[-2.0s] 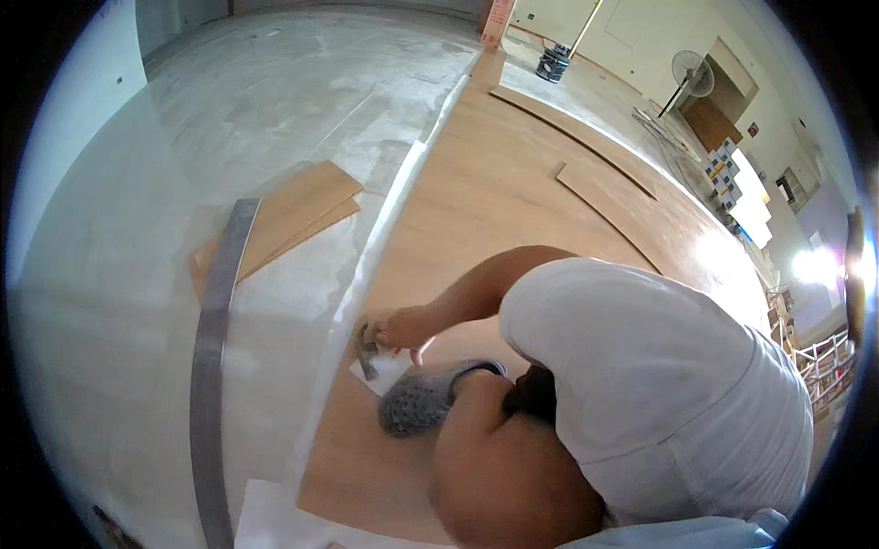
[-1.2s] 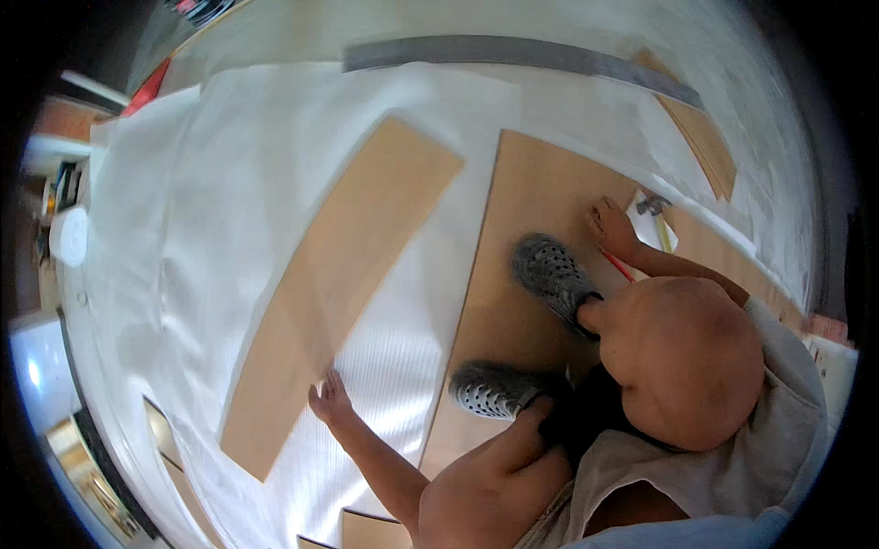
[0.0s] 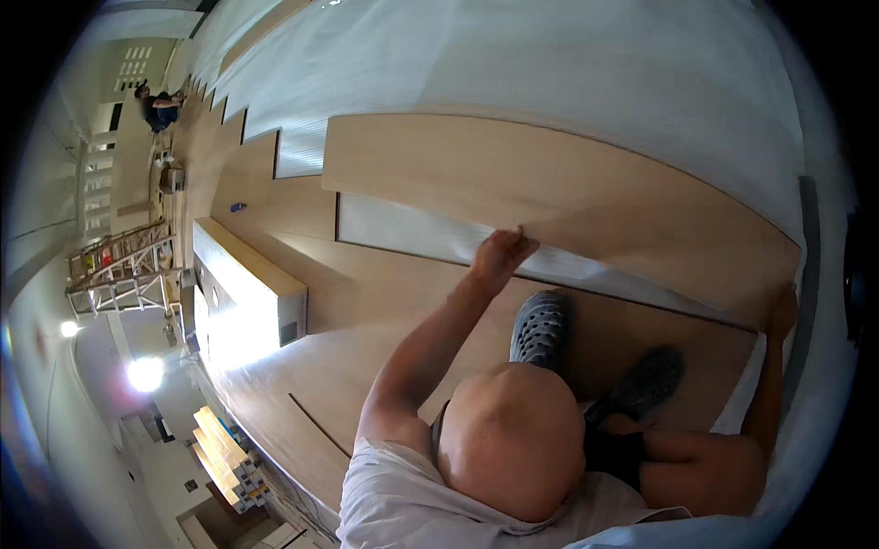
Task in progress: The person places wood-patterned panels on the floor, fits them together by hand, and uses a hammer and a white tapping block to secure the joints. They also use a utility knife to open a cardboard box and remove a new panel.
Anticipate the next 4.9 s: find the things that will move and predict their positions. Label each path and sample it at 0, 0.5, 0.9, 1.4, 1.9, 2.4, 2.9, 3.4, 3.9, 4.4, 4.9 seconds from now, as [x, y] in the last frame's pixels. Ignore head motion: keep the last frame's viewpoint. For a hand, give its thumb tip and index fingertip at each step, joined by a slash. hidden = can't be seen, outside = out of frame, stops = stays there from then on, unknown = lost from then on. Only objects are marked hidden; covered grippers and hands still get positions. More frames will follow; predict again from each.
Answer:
wood-patterned floor panel: [563, 192] [556, 224] [556, 232] [569, 234] [653, 258] [667, 250] [589, 255] [561, 234] [551, 232] stops
left hand: [513, 229]/[518, 230] [522, 269]/[529, 274] [527, 275]/[534, 281] [521, 269]/[521, 285] [486, 182]/[469, 182] [486, 187]/[465, 187] [597, 198]/[568, 199] [516, 166]/[505, 182] [504, 169]/[493, 174] [446, 178]/[426, 168] [457, 178]/[435, 167]
right hand: [785, 282]/[785, 278] [790, 280]/[788, 274] [790, 290]/[784, 290] [785, 297]/[791, 287] [773, 284]/[771, 294] [774, 291]/[772, 298] [800, 305]/[803, 306] [780, 293]/[785, 301] [743, 250]/[753, 235] [671, 216]/[673, 198] [671, 216]/[672, 199]

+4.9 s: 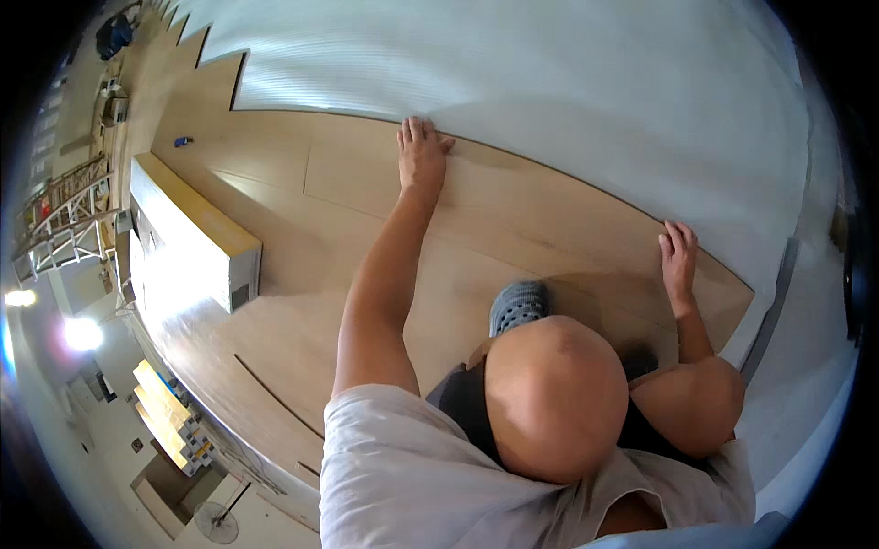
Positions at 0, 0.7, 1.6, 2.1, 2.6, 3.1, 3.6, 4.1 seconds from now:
white tapping block: [622, 450] [622, 450] [622, 450] [622, 450] [622, 450] [622, 450] [637, 434] hidden
wood-patterned floor panel: [529, 213] [527, 220] [525, 219] [596, 242] [646, 262] [698, 294] stops
left hand: [450, 140]/[426, 122] [436, 146]/[416, 123] [423, 140]/[400, 121] [391, 145]/[369, 122] [375, 138]/[357, 117] [412, 126]/[412, 105] [387, 174]/[376, 154] [418, 296]/[402, 288]
right hand: [664, 236]/[669, 221] [656, 236]/[661, 221] [660, 226]/[663, 212] [643, 233]/[650, 218] [674, 268]/[699, 252] [573, 444]/[590, 457] [605, 424]/[621, 438] [654, 390]/[671, 390]

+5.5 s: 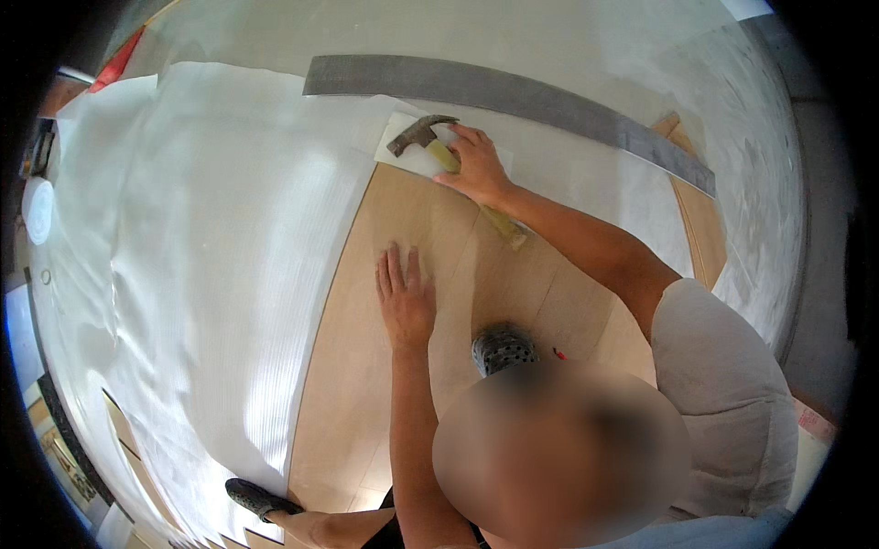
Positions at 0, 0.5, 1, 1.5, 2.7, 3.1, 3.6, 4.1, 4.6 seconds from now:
claw hammer with yellow handle: [450, 163] [474, 108] [521, 92] [517, 81] [524, 95] [495, 110] [451, 189] [414, 270] [424, 326]
white tapping block: [419, 151] [429, 153] [420, 159] [439, 166] [463, 157] [465, 134] [442, 230] [427, 284] [430, 342]
wood-patterned floor panel: [357, 336] [366, 330] [372, 330] [363, 363] [372, 355] [367, 374] stops
left hand: [428, 278]/[414, 250] [466, 217]/[438, 174] [483, 227]/[440, 173] [487, 199]/[453, 155] [505, 190]/[477, 153] [482, 337]/[463, 314] [378, 531]/[373, 533] [344, 498]/[334, 510] [331, 507]/[317, 510]
right hand: [443, 178]/[452, 146] [469, 109]/[468, 80] [512, 97]/[517, 89] [517, 87]/[504, 74] [522, 95]/[518, 91] [483, 102]/[486, 89] [454, 183]/[452, 156] [435, 249]/[426, 223] [456, 308]/[460, 286]

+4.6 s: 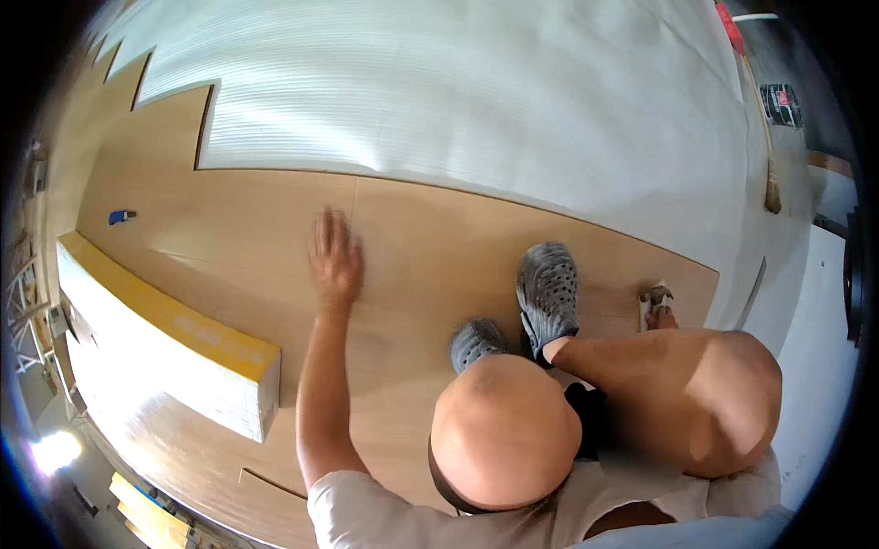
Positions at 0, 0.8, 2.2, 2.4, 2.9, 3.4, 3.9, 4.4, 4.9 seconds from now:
blue utility knife: [121, 217] [121, 217] [112, 219] [116, 216] [114, 206] [107, 194] [43, 280] [46, 263] [40, 256]
long white and yellow cardboard box: [162, 343] [162, 343] [162, 343] [162, 343] [118, 309] [110, 290] [106, 286] stops
left hand: [355, 239]/[336, 213] [259, 224]/[246, 213] [310, 236]/[291, 217] [289, 236]/[273, 219] [94, 311]/[91, 322] [103, 310]/[101, 324] stops
right hand: [650, 317]/[659, 314] [382, 174]/[390, 176] [132, 212]/[127, 220] [139, 212]/[133, 201] [139, 200]/[132, 189] [125, 188]/[123, 176] [53, 272]/[57, 259] [56, 248]/[58, 243] [52, 235]/[56, 229]

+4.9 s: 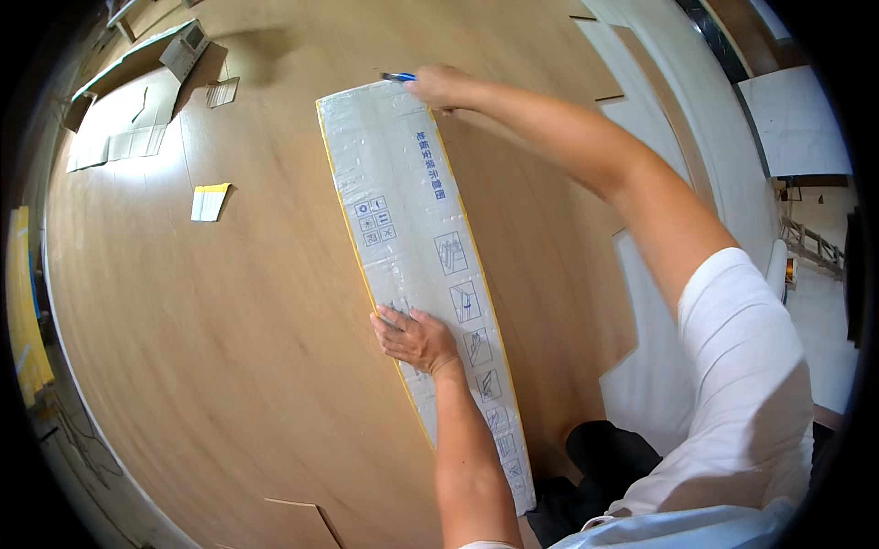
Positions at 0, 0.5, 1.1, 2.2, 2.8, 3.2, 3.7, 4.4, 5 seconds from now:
blue utility knife: [408, 78] [410, 158] [495, 406] [494, 505] [553, 470] [471, 490] [441, 500] [548, 386] [548, 386]
long white and yellow cardboard box: [419, 274] [430, 294] [465, 381] [465, 381] [465, 381] [472, 396] [455, 404] [437, 375] [465, 372]
left hand: [412, 312]/[379, 308] [408, 305]/[380, 301] [397, 491]/[389, 476] [538, 503]/[517, 509] [535, 501]/[516, 509] [511, 523]/[499, 520] [455, 500]/[448, 497] [396, 471]/[380, 467] [451, 476]/[441, 477]
right hand: [422, 88]/[436, 100] [417, 184]/[420, 183] [486, 401]/[498, 410] [499, 498]/[500, 490] [550, 469]/[553, 463] [464, 493]/[461, 486] [437, 504]/[438, 501] [491, 454]/[488, 445] [540, 395]/[534, 371]

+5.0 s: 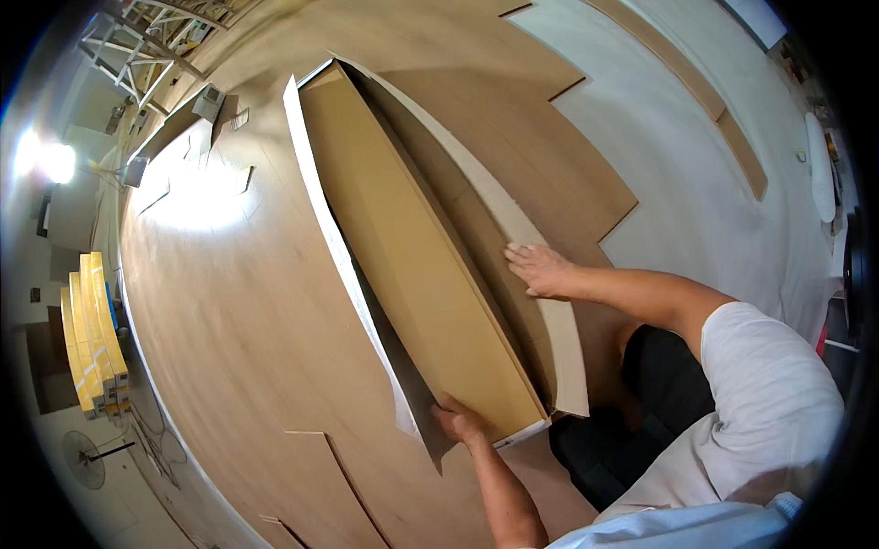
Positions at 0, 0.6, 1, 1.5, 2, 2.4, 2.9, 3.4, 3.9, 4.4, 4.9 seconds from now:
long white and yellow cardboard box: [419, 254] [416, 263] [426, 287] [426, 287] [426, 287] [426, 287] [426, 287] [426, 287] [426, 287] [426, 287] hidden
wood-patterned floor panel: [405, 261] [416, 257] [427, 284] [573, 330] [630, 365] [649, 367] [689, 392] [721, 353] [681, 348] [670, 341] [647, 356]
left hand: [444, 396]/[441, 403] [428, 397]/[415, 398] [435, 417]/[445, 416] [628, 441]/[636, 435] [597, 398]/[603, 383] [667, 425]/[667, 412] [733, 449]/[728, 443] [713, 407]/[704, 393] [638, 361]/[624, 346] [673, 296]/[675, 277] [687, 284]/[681, 265]
right hand: [528, 288]/[511, 259] [520, 335]/[519, 315] [565, 440]/[563, 432] [708, 406]/[708, 400] [762, 420]/[762, 423] [748, 422]/[755, 404] [726, 464]/[731, 455] [768, 412]/[765, 415] [737, 383]/[735, 388] [726, 369]/[726, 376] [732, 379]/[728, 385]

